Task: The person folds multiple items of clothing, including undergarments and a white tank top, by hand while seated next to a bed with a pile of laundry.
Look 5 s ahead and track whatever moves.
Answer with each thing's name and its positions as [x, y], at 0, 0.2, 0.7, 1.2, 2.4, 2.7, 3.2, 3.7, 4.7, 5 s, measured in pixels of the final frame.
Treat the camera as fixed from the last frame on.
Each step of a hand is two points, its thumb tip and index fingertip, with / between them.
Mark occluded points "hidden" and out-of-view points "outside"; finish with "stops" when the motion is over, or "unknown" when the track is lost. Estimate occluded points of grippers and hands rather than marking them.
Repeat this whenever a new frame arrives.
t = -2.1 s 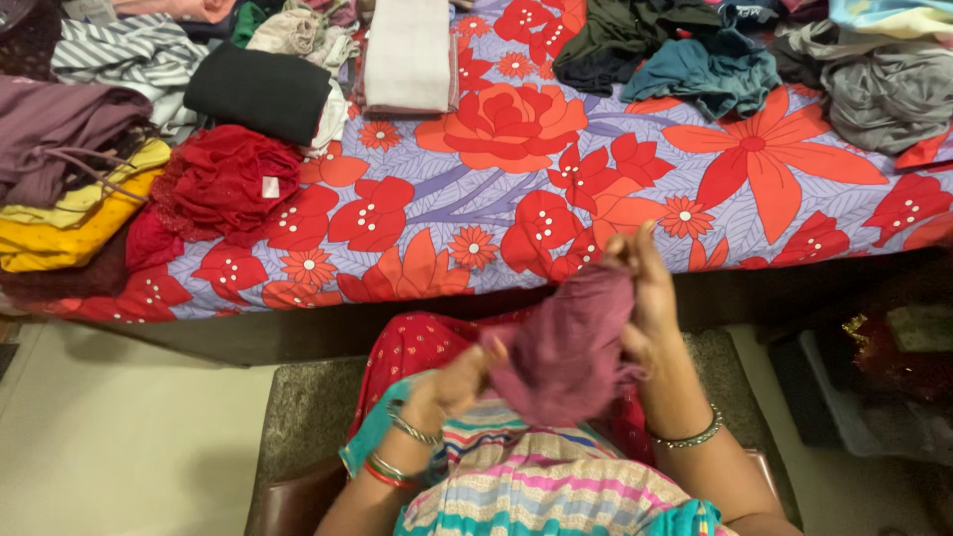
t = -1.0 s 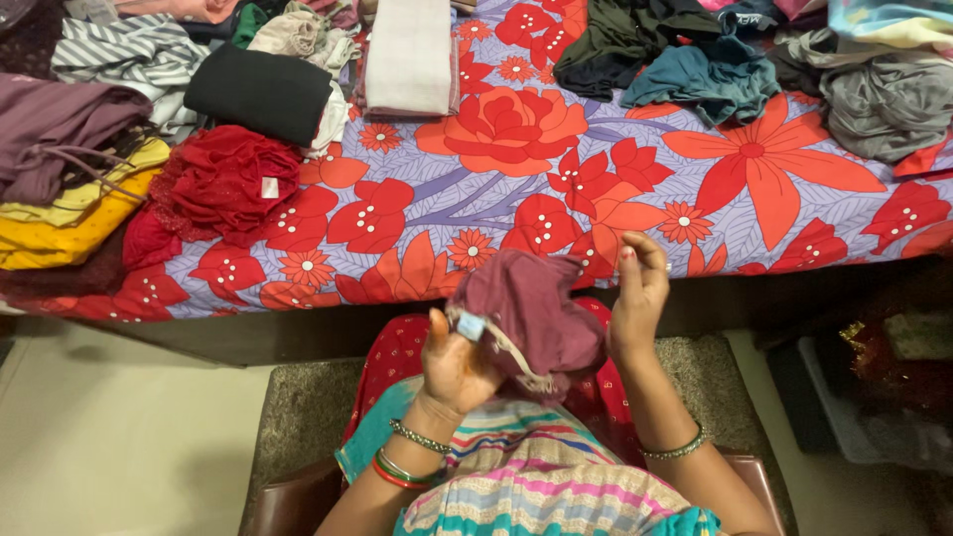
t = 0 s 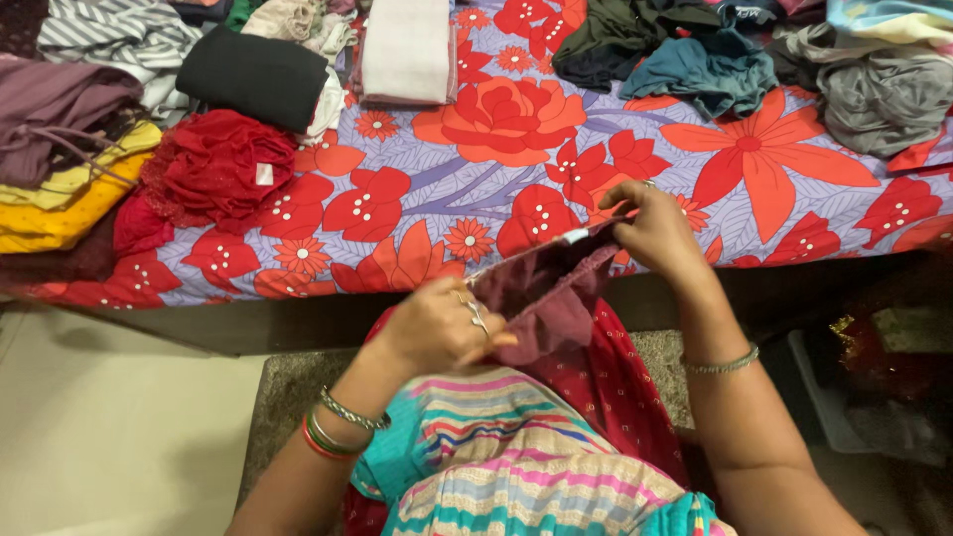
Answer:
maroon underwear: [548, 295] [539, 303] [451, 313] [527, 285] [503, 279] [523, 292] [491, 260] [478, 264] [498, 275] [488, 265]
left hand: [508, 344]/[473, 336] [497, 310]/[475, 299] [490, 224]/[466, 223] [438, 252]/[413, 241] [451, 244]/[425, 240] [473, 297]/[469, 281] [484, 257]/[478, 218] [442, 233]/[449, 201] [436, 252]/[438, 213] [419, 247]/[418, 208]
right hand: [627, 219]/[617, 200] [606, 239]/[594, 206] [530, 321]/[532, 255] [596, 224]/[601, 223] [576, 234]/[595, 207] [584, 221]/[599, 199] [507, 321]/[490, 308] [560, 283]/[570, 261] [606, 269]/[584, 271] [569, 291]/[574, 258]

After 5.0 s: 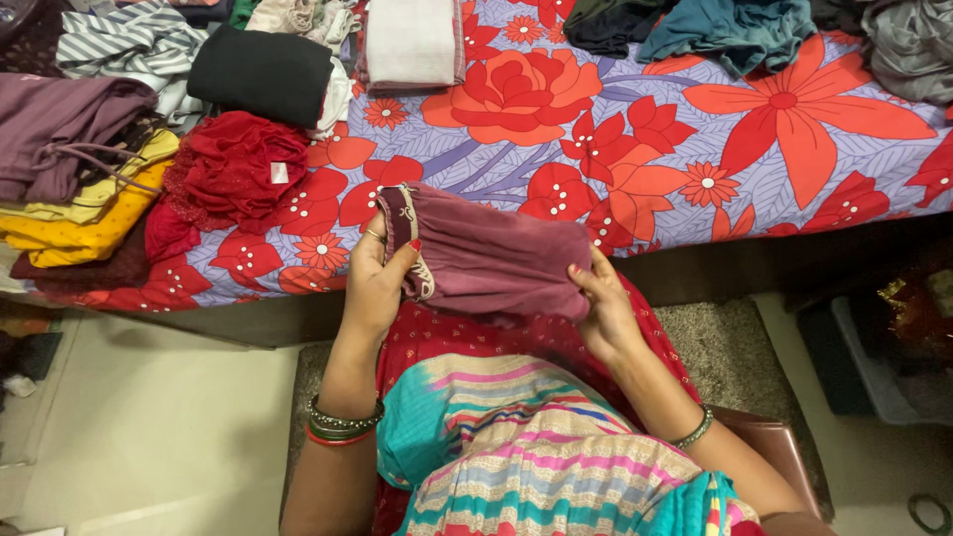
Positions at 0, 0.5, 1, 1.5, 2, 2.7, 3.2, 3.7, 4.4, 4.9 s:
maroon underwear: [488, 258] [529, 292] [542, 348] [487, 394] [523, 333] [517, 335] [493, 286] [502, 309] [527, 289] [520, 273]
left hand: [415, 246]/[411, 205] [515, 296]/[526, 277] [523, 381]/[561, 310] [506, 327]/[522, 255] [476, 373]/[500, 276] [511, 360]/[518, 322] [509, 328]/[495, 286] [504, 349]/[505, 323] [410, 241]/[425, 227] [406, 214]/[379, 188]
right hand: [574, 278]/[578, 243] [508, 324]/[545, 253] [529, 358]/[532, 256] [518, 429]/[481, 396] [546, 313]/[516, 300] [526, 305]/[499, 305] [518, 309]/[538, 265] [521, 354]/[509, 304] [541, 314]/[546, 266] [533, 295]/[530, 268]

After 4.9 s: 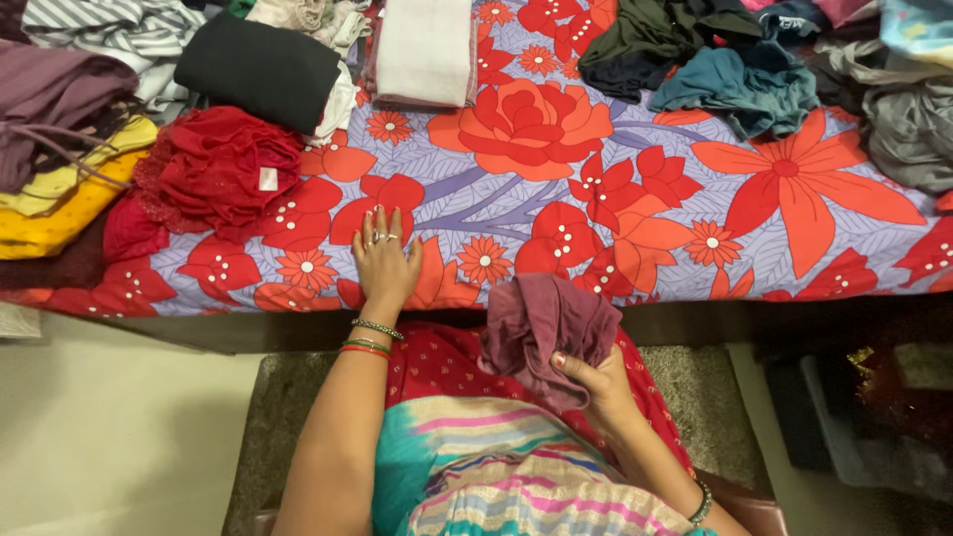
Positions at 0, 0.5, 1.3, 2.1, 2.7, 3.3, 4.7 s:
maroon underwear: [546, 331] [534, 293] [517, 164] [472, 131] outside outside outside
left hand: [418, 240]/[393, 208] [399, 193]/[374, 176] [382, 184]/[364, 162] [411, 126]/[382, 102] [406, 118]/[384, 96] [406, 127]/[385, 107] [530, 243]/[534, 216]
right hand: [559, 357]/[556, 324] [539, 311]/[544, 285] [512, 169]/[525, 146] [471, 135]/[471, 131] outside [544, 141]/[561, 109] [603, 102]/[626, 94]

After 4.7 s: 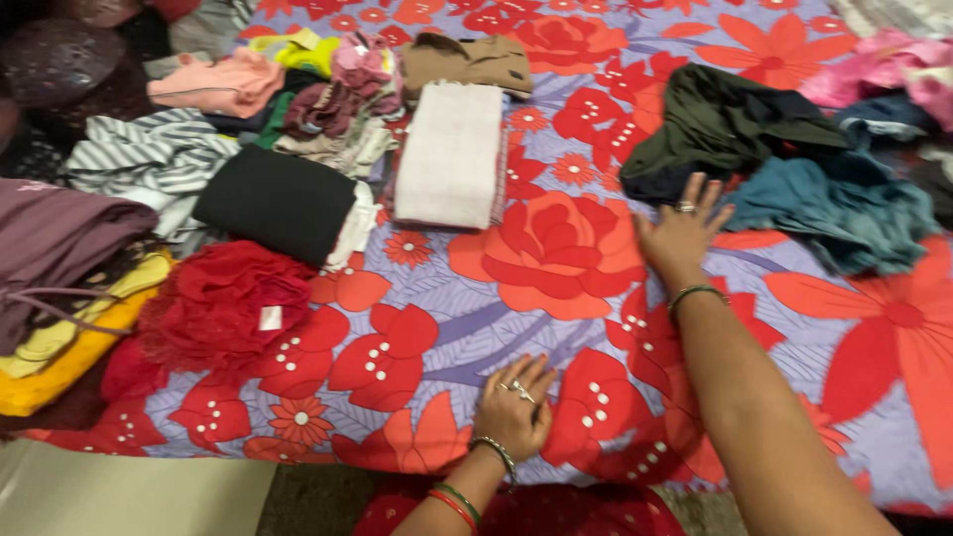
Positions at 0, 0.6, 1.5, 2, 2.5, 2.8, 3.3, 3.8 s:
dark olive green shorts: [722, 131] [618, 224] [557, 485] outside outside outside outside outside
left hand: [542, 403]/[549, 370] [560, 392]/[554, 365] outside/[505, 520] outside outside outside/[372, 508] outside outside
right hand: [638, 216]/[666, 205] [547, 320]/[542, 325] outside outside outside outside outside outside

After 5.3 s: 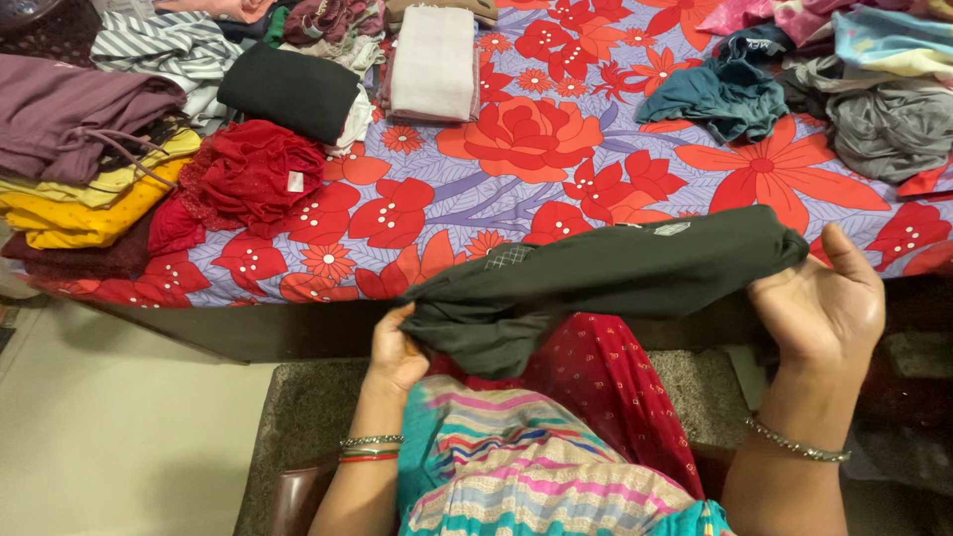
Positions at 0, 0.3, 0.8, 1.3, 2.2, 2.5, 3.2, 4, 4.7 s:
dark olive green shorts: [581, 283] [522, 297] [554, 331] [505, 292] [630, 270] [642, 280] [579, 241] [594, 234] [588, 232]
left hand: [414, 303]/[435, 296] [381, 275]/[417, 260] [592, 434]/[617, 401] [424, 244]/[419, 229] [459, 289]/[443, 259] [432, 295]/[465, 290] [344, 336]/[389, 257] [374, 276]/[380, 238] [412, 243]/[391, 197]
right hand: [836, 231]/[773, 210] [709, 246]/[704, 252] [551, 305]/[532, 309] [572, 284]/[549, 277] [884, 226]/[872, 190] [905, 198]/[889, 174] [921, 190]/[889, 182] [896, 176]/[873, 177] [924, 93]/[878, 84]

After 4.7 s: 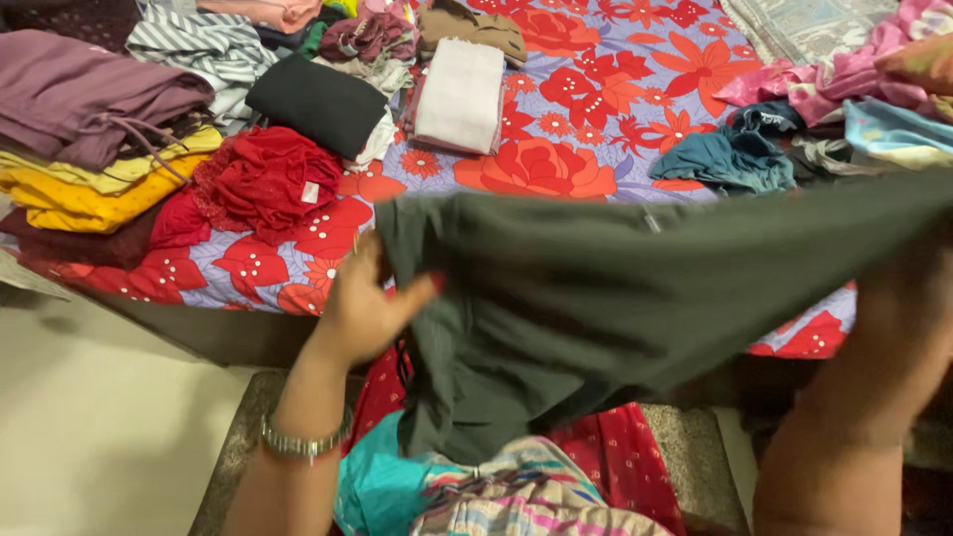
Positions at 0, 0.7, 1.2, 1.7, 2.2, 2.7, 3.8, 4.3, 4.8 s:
dark olive green shorts: [610, 298] [498, 232] [495, 250] [498, 243] [498, 268] [493, 259] [506, 248] [520, 227] [474, 209]
left hand: [432, 283]/[416, 233] [424, 266]/[388, 243] [390, 257]/[386, 249] [387, 260]/[386, 264] [392, 260]/[386, 262] [406, 288]/[410, 287] [404, 275]/[406, 258] [402, 250]/[391, 259] [399, 224]/[397, 226]
right hand: outside/[910, 198] [571, 322]/[587, 312] [525, 351]/[526, 348] [618, 299]/[613, 293] [591, 381]/[604, 370] [548, 409]/[571, 358] [694, 312]/[694, 310] [642, 125]/[645, 143] [553, 200]/[566, 187]

